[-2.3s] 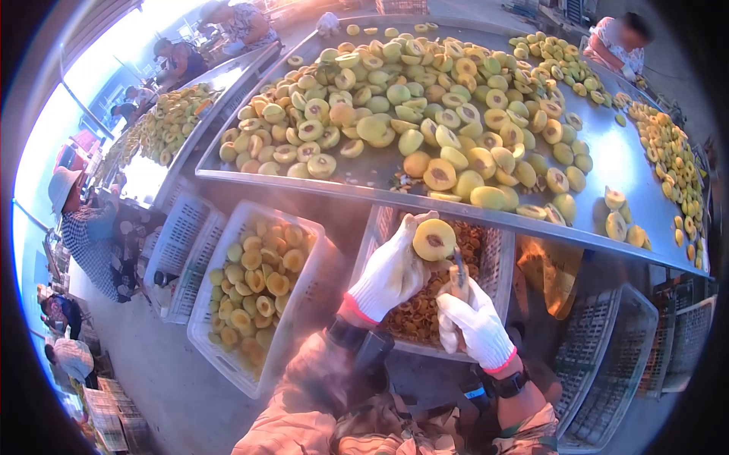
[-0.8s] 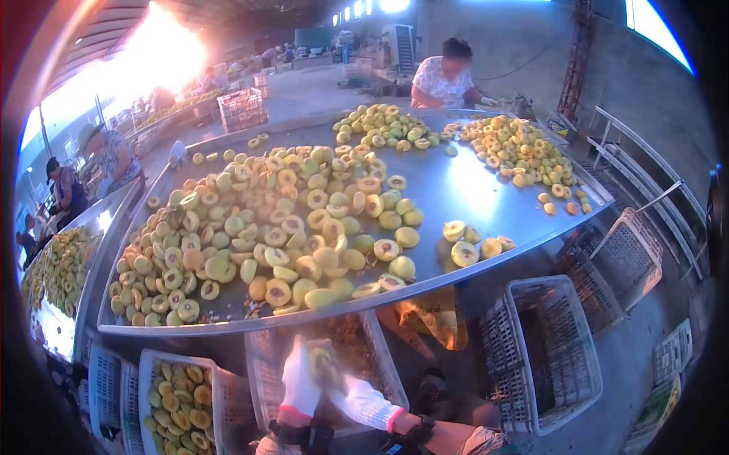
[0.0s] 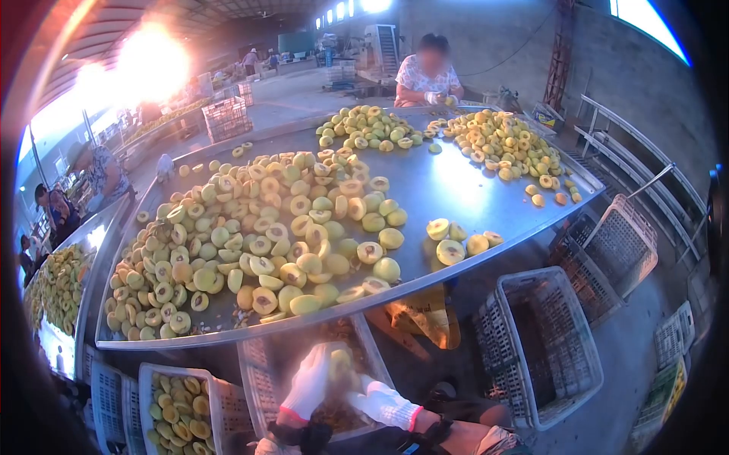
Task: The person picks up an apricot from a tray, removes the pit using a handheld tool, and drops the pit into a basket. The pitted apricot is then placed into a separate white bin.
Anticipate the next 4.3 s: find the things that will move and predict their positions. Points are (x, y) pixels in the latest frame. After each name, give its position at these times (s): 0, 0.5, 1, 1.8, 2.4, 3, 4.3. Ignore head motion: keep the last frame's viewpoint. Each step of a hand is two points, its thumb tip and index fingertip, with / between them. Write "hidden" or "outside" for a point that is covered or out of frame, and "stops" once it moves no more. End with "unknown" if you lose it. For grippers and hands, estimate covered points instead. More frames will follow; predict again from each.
metal pitting tool: (353, 383) (357, 384) (358, 380) (356, 383) (329, 401) (351, 379) (326, 393)
yellow-green apricot half: (339, 363) (346, 364) (349, 362) (347, 359) (320, 375) hidden hidden
yellow-green apricot half: (308, 305) (308, 305) (308, 305) (308, 305) (308, 305) (304, 304) (315, 386)
left hand: (322, 347)/(338, 349) (330, 346)/(346, 347) (323, 340)/(348, 342) (314, 330)/(349, 343) (284, 354)/(322, 366) (295, 317)/(280, 296) (276, 375)/(300, 368)
right hand: (346, 394)/(354, 393) (349, 399)/(352, 404) (353, 396)/(356, 397) (351, 399)/(354, 396) (342, 415)/(342, 424) (347, 395)/(356, 398) (326, 408)/(329, 409)

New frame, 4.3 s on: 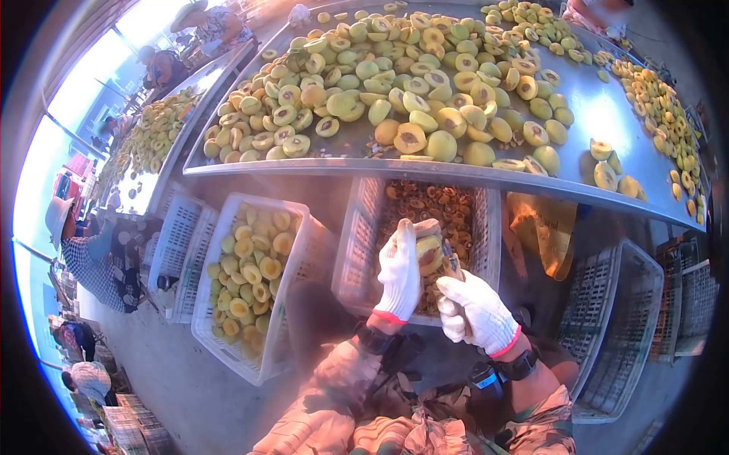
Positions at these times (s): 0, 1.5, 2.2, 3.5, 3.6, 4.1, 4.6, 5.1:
metal pitting tool: (451, 264) (435, 284) (426, 275) (480, 247) (475, 248) (463, 255) (454, 255) (449, 266)
yellow-orange apricot half: (410, 138) (410, 138) (410, 138) (389, 131) (411, 174) (440, 228) (441, 235) (439, 243)
left hand: (402, 223)/(429, 226) (416, 215)/(446, 236) (404, 213)/(440, 228) (388, 122)/(389, 109) (404, 165)/(401, 149) (416, 199)/(434, 200) (420, 202)/(438, 207) (422, 208)/(446, 219)
right hand: (444, 282)/(443, 285) (422, 301)/(426, 304) (437, 295)/(434, 308) (470, 268)/(471, 280) (465, 271)/(462, 276) (451, 273)/(451, 276) (443, 271)/(440, 279) (436, 282)/(432, 290)

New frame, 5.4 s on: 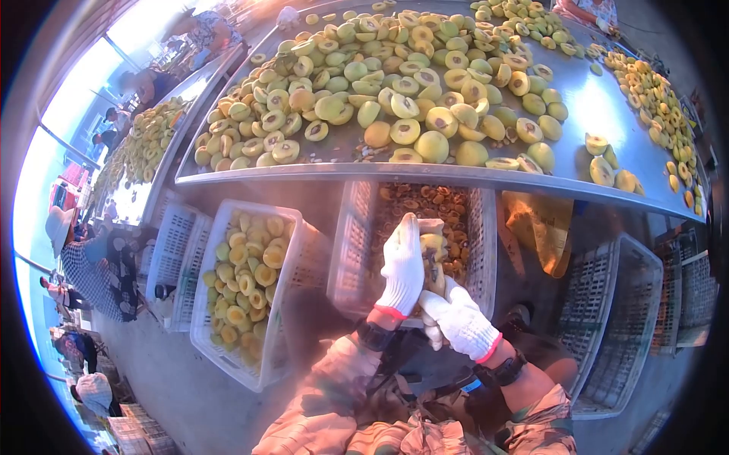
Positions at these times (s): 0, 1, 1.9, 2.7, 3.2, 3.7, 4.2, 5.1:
metal pitting tool: (435, 276) (433, 281) (498, 258) (454, 259) (439, 265) (435, 273) (429, 280) (422, 286)
yellow apricot half: hidden hidden (441, 126) (429, 234) (429, 238) (430, 246) (426, 251) (425, 258)
left hand: (409, 215)/(435, 225) (407, 214)/(430, 241) (447, 131)/(434, 107) (403, 205)/(428, 204) (406, 214)/(429, 214) (406, 212)/(435, 223) (402, 217)/(427, 228) (398, 217)/(433, 241)
right hand: (422, 294)/(424, 298) (434, 306)/(444, 318) (489, 279)/(495, 298) (440, 279)/(443, 281) (427, 287)/(429, 284) (423, 293)/(422, 294) (414, 299)/(420, 305) (411, 307)/(416, 305)

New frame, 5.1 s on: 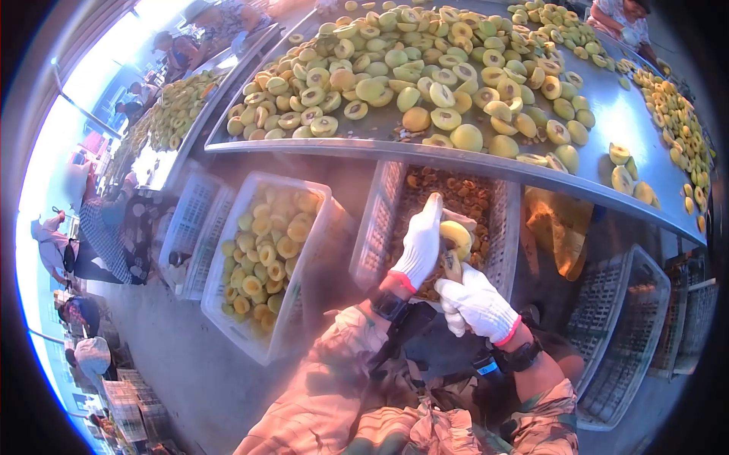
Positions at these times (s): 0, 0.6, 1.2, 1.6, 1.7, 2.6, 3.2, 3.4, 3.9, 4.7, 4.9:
metal pitting tool: (451, 264) (444, 262) (426, 263) (430, 248) (440, 243) (475, 237) (417, 212) (426, 221) (435, 236) (423, 247) (424, 246)
yellow apricot half: (454, 239) (453, 236) (449, 231) (418, 225) (403, 222) hidden hidden hidden hidden hidden hidden
yellow apricot half: hidden hidden hidden hidden hidden (379, 93) (392, 194) (402, 200) (421, 207) (424, 220) (429, 224)
left hand: (434, 197)/(464, 224) (432, 194)/(464, 221) (416, 202)/(438, 222) (389, 196)/(427, 207) (370, 194)/(412, 204) (380, 101)/(376, 79) (361, 173)/(399, 174) (378, 182)/(405, 180) (400, 182)/(428, 186) (403, 180)/(436, 202) (415, 183)/(444, 210)
right hand: (439, 284)/(443, 282) (437, 281)/(444, 288) (438, 272)/(429, 284) (439, 267)/(432, 279) (451, 261)/(443, 273) (463, 249)/(456, 254) (408, 233)/(411, 237) (413, 235)/(416, 241) (420, 253)/(429, 257) (416, 266)/(417, 272) (420, 266)/(422, 276)

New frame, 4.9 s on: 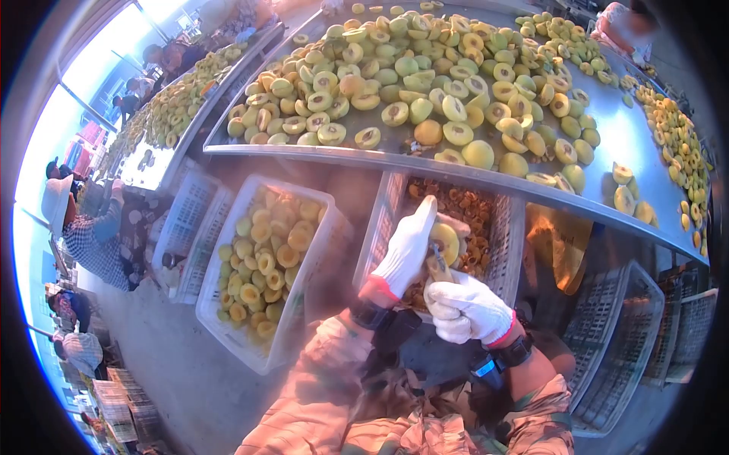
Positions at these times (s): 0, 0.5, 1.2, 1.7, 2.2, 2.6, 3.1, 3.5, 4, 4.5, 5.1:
metal pitting tool: (440, 267) (428, 264) (435, 269) (440, 207) (454, 155) (552, 116) (593, 71) (574, 58) (535, 36) (513, 43) (528, 41)
large heap of apricot halves: (416, 85) (416, 85) (416, 85) (378, 91) (400, 95) (421, 94) (441, 110) (444, 119) (436, 105) (422, 119) (427, 112)
left hand: (431, 202)/(458, 229) (405, 200)/(448, 225) (212, 199)/(205, 197) (241, 95)/(226, 99) (292, 75)/(289, 75) (340, 73)/(341, 72) (432, 24)/(425, 22) (481, 30)/(470, 22) (478, 34)/(474, 26) (475, 33)/(473, 28) (435, 64)/(441, 57)
right hand: (435, 287)/(437, 297) (438, 282)/(432, 295) (426, 287)/(435, 285) (427, 228)/(426, 217) (438, 175)/(441, 174) (537, 132)/(541, 132) (582, 72)/(587, 79) (564, 56)/(572, 66) (530, 36)/(538, 37) (511, 43)/(517, 48) (527, 47)/(529, 46)

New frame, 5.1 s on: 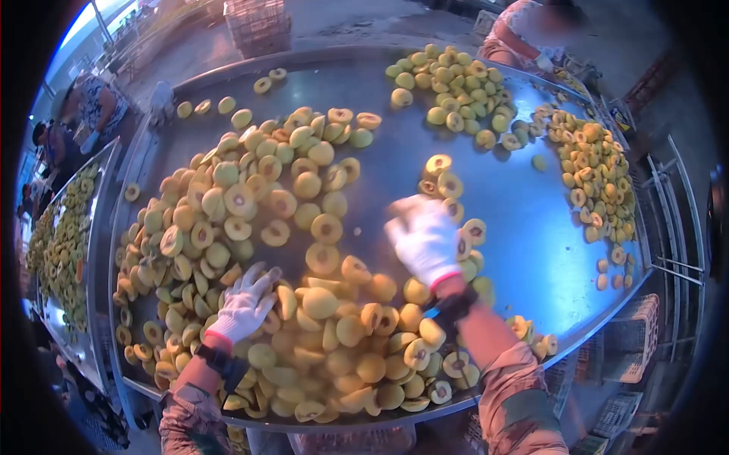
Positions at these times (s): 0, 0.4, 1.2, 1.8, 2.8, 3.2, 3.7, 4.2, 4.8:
metal pitting tool: (399, 208) (417, 223) (398, 220) (314, 287) (471, 265) (501, 157) (451, 121) (455, 109) (446, 141)
large heap of apricot halves: (285, 284) (286, 280) (275, 283) (264, 279) (267, 275) (251, 276) stops
yellow-orange apricot half: (454, 122) (454, 122) (454, 122) (454, 122) (454, 122) (454, 122) (454, 122) (448, 132) (446, 159)
yellow-green apricot half: hidden hidden hidden hidden hidden hidden hidden (452, 110) (431, 123)
yellow-green apricot half: (436, 116) (436, 116) (436, 116) (436, 116) (436, 116) (436, 116) (436, 116) (432, 115) (421, 106)
left hand: (271, 300)/(275, 273) (275, 298)/(275, 270) (274, 294)/(275, 268) (244, 317)/(247, 293) (440, 208)/(439, 195) (416, 214)/(427, 191) (415, 205)/(421, 188) (414, 205)/(423, 187) (412, 210)/(420, 191)
right hand: (395, 228)/(400, 216) (413, 234)/(419, 220) (392, 226)/(397, 214) (309, 295)/(319, 281) (472, 272)/(466, 266) (494, 161)/(490, 160) (449, 122)/(452, 117) (453, 114)/(458, 107) (446, 146)/(444, 139)

